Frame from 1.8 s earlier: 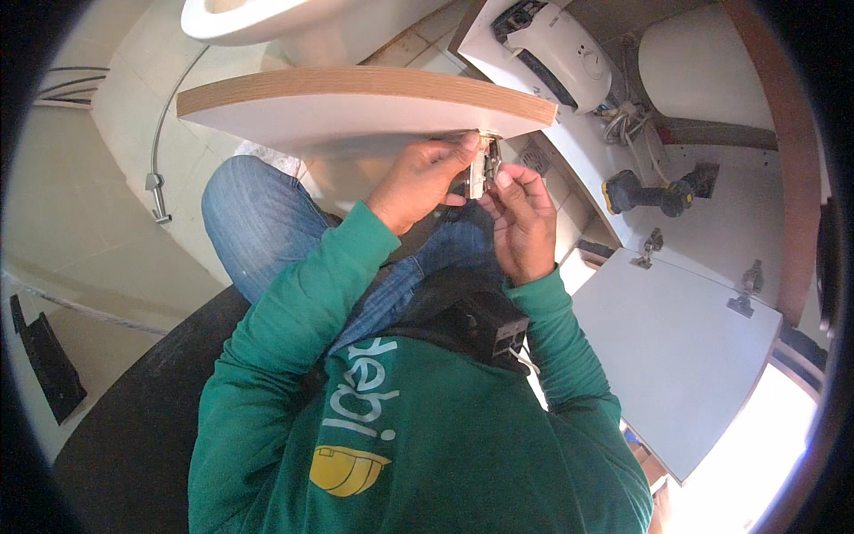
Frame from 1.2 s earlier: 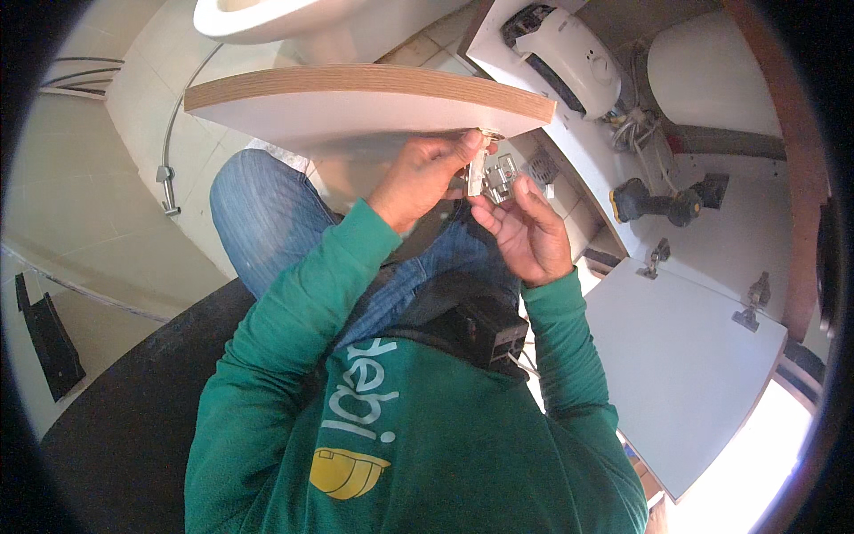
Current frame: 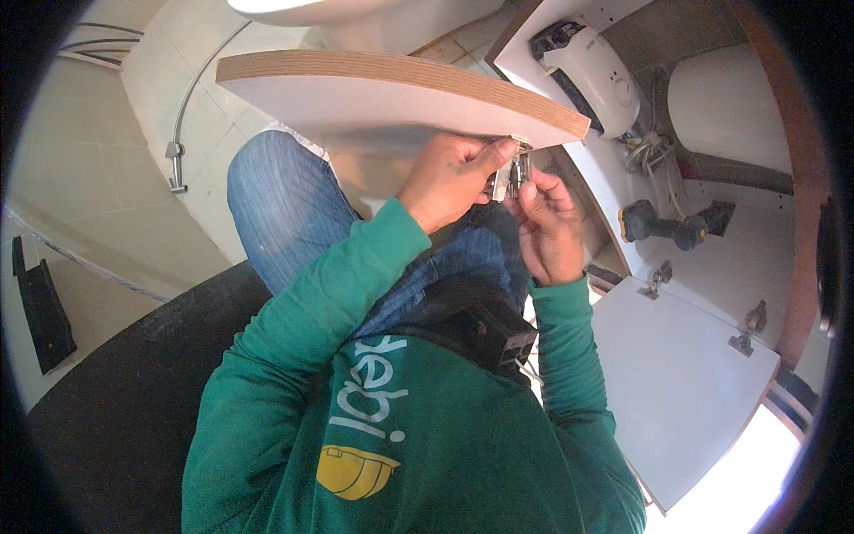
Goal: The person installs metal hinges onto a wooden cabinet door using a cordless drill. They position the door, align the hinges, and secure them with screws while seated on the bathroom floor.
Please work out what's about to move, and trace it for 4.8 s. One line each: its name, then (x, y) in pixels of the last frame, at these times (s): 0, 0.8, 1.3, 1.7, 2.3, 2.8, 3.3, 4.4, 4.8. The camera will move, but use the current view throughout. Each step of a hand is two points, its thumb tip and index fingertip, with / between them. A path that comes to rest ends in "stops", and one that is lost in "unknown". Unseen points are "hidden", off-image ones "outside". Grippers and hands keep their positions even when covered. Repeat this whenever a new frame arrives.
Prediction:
white cabinet door with wood-grain edge and hinges: (398, 104) (398, 103) (398, 97) (399, 101) (424, 100) (423, 71) (414, 51) (426, 60) (423, 63)
metal hinge mounting plate: (520, 171) (517, 166) (513, 163) (513, 173) (500, 173) (507, 139) (507, 120) (510, 143) (513, 153)
left hand: (512, 144)/(514, 171) (512, 148)/(513, 174) (511, 160)/(513, 171) (500, 163)/(511, 160) (496, 151)/(496, 162) (497, 123)/(496, 136) (498, 107)/(496, 122) (492, 117)/(497, 119) (499, 127)/(493, 123)
right hand: (529, 188)/(525, 171) (520, 185)/(520, 169) (505, 180)/(517, 161) (492, 200)/(518, 155) (506, 190)/(503, 161) (514, 158)/(514, 130) (513, 138)/(517, 112) (519, 170)/(520, 135) (517, 174)/(527, 150)

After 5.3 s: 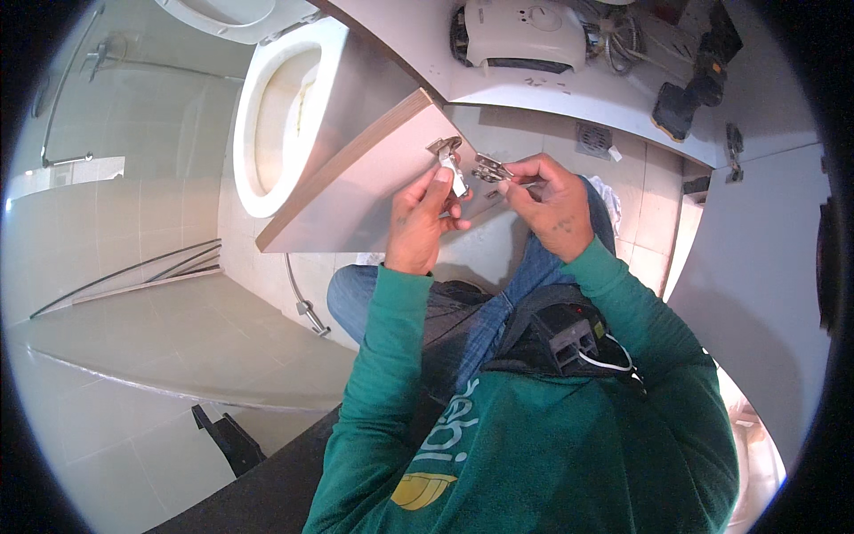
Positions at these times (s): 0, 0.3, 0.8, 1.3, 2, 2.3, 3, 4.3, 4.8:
metal hinge mounting plate: (491, 171) (483, 198) (477, 191) (477, 176) (467, 169) (467, 169) (468, 161) stops
left hand: (447, 171)/(460, 162) (446, 170)/(462, 161) (447, 174)/(464, 164) (449, 174)/(466, 169) (451, 171)/(472, 170) (450, 173)/(468, 164) (460, 174)/(473, 163) (459, 176)/(472, 171) (460, 178)/(474, 173)
right hand: (504, 189)/(503, 175) (488, 207)/(486, 193) (486, 208)/(484, 192) (493, 190)/(490, 183) (477, 188)/(475, 177) (465, 207)/(476, 172) (468, 193)/(475, 154) (468, 196)/(489, 180) (470, 196)/(491, 183)

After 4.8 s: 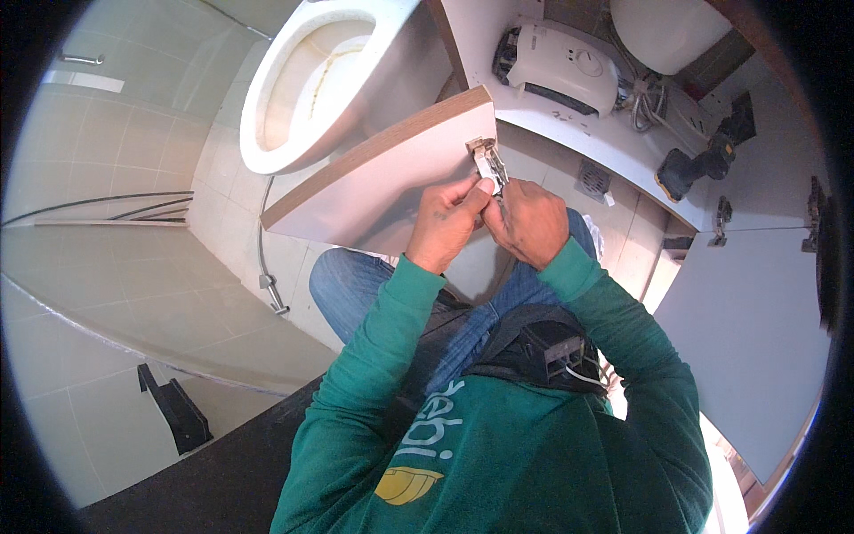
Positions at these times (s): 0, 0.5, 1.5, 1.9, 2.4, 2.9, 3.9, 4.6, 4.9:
white cabinet door with wood-grain edge and hinges: (390, 171) (390, 174) (387, 171) (389, 176) (390, 175) (389, 178) (389, 184) (391, 192) (396, 194)
left hand: (488, 184)/(496, 183) (491, 187)/(498, 186) (492, 188)/(501, 201) (492, 192)/(501, 200) (495, 192)/(499, 200) (497, 199)/(502, 209) (502, 196)/(507, 193) (504, 199)/(511, 196) (507, 202)/(511, 199)
right hand: (489, 204)/(509, 196) (494, 203)/(497, 160) (505, 177)/(491, 166) (506, 194)/(503, 171) (516, 187)/(512, 171) (495, 214)/(509, 177) (512, 184)/(512, 174) (517, 186)/(517, 178) (517, 189)/(518, 180)

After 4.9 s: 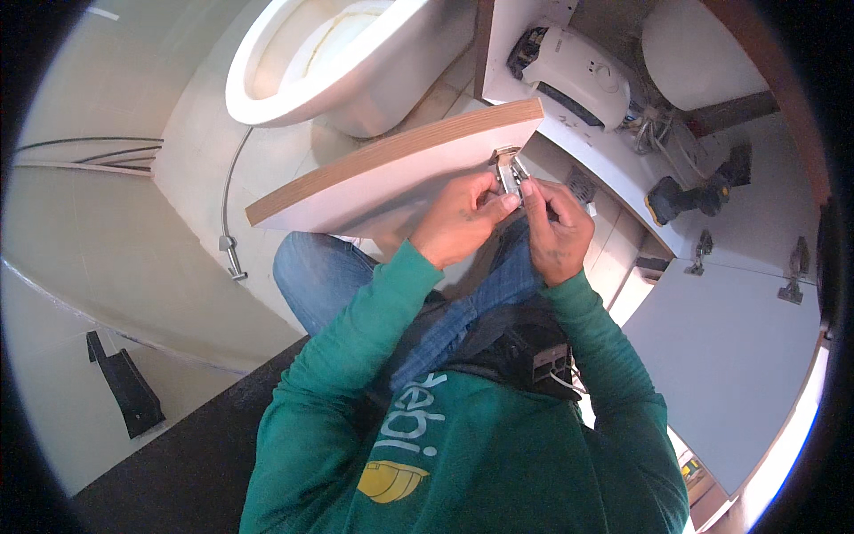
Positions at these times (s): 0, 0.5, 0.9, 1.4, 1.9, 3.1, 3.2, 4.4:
white cabinet door with wood-grain edge and hinges: (396, 171) (396, 172) (397, 168) (400, 164) (402, 145) (411, 158) (410, 158) (409, 165)
metal hinge mounting plate: (520, 174) (522, 176) (521, 174) (517, 177) (496, 160) (497, 175) (495, 178) (498, 192)
left hand: (514, 201)/(515, 197) (515, 198)/(521, 194) (512, 188)/(521, 168) (499, 214)/(495, 190) (474, 172)/(512, 80) (505, 199)/(519, 151) (501, 199)/(523, 154) (504, 217)/(538, 149)
right hand: (529, 190)/(529, 180) (513, 215)/(527, 172) (517, 201)/(526, 174) (509, 203)/(523, 170) (507, 165)/(493, 154) (509, 167)/(478, 166) stops

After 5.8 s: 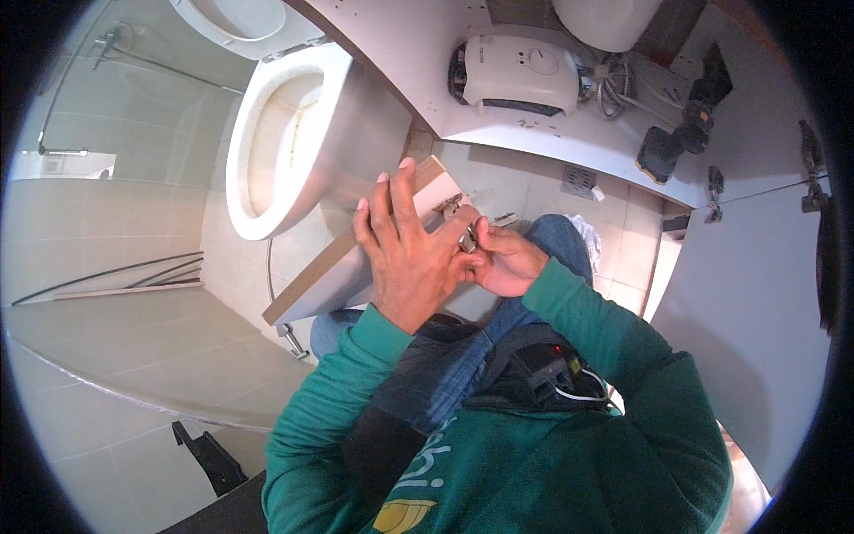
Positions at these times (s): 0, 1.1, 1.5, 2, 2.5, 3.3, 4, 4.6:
white cabinet door with wood-grain edge and hinges: (374, 247) (372, 243) (368, 250) (375, 243) (379, 251) (388, 261) (356, 284) (365, 280)
metal hinge mounting plate: (471, 236) (464, 223) (471, 220) (476, 207) (492, 204) (435, 142) (399, 285) (294, 321)
left hand: (468, 254)/(470, 212) (471, 241)/(447, 183) (483, 248)/(441, 188) (459, 233)/(463, 237) (465, 224)/(473, 215) (479, 230)/(493, 237) (465, 284)/(475, 305) (453, 285)/(470, 293)
right hand: (484, 219)/(446, 222) (468, 211)/(444, 218) (480, 222)/(469, 205) (481, 221)/(476, 205) (510, 203)/(501, 199) (447, 128)/(436, 139) (369, 259)/(394, 272) (263, 325)/(286, 291)

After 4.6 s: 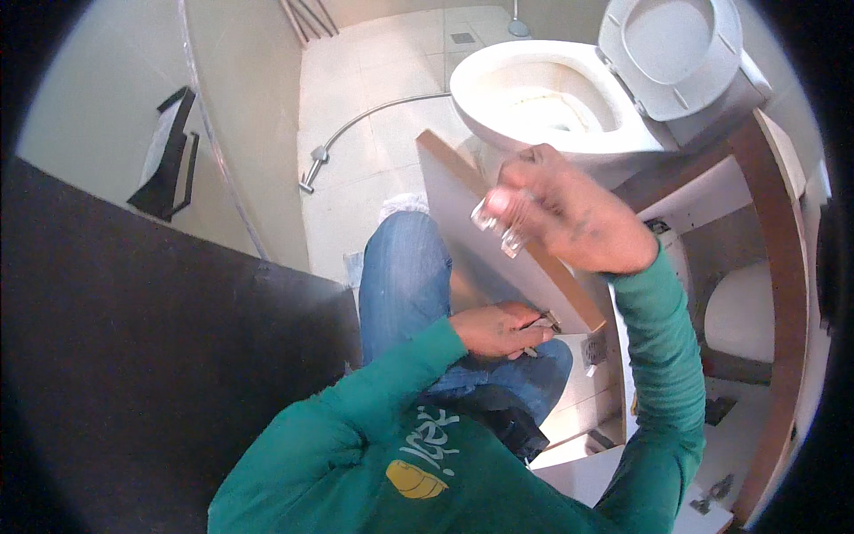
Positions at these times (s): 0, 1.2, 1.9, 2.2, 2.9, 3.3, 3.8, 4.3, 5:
white cabinet door with wood-grain edge and hinges: (496, 247) (442, 172) (420, 166) (408, 149) (362, 160) (362, 151) (362, 155) (360, 129) (362, 121)
metal hinge mounting plate: (499, 227) hidden (464, 38) (486, 198) (413, 189) (422, 191) (401, 194) (430, 171) (415, 175)
left hand: (552, 332)/(533, 341) (494, 262)/(484, 277) (437, 216)/(456, 236) (419, 181)/(440, 205) (379, 177)/(404, 192) (377, 174)/(399, 179) (372, 170)/(394, 176) (386, 151)/(409, 158) (388, 150)/(409, 161)
right hand: (493, 199)/(511, 199) (416, 140)/(420, 135) (486, 26)/(468, 34) (495, 206)/(495, 194) (424, 201)/(429, 191) (434, 197)/(437, 192) (414, 207)/(415, 188) (440, 175)/(434, 174) (428, 191)/(425, 166)

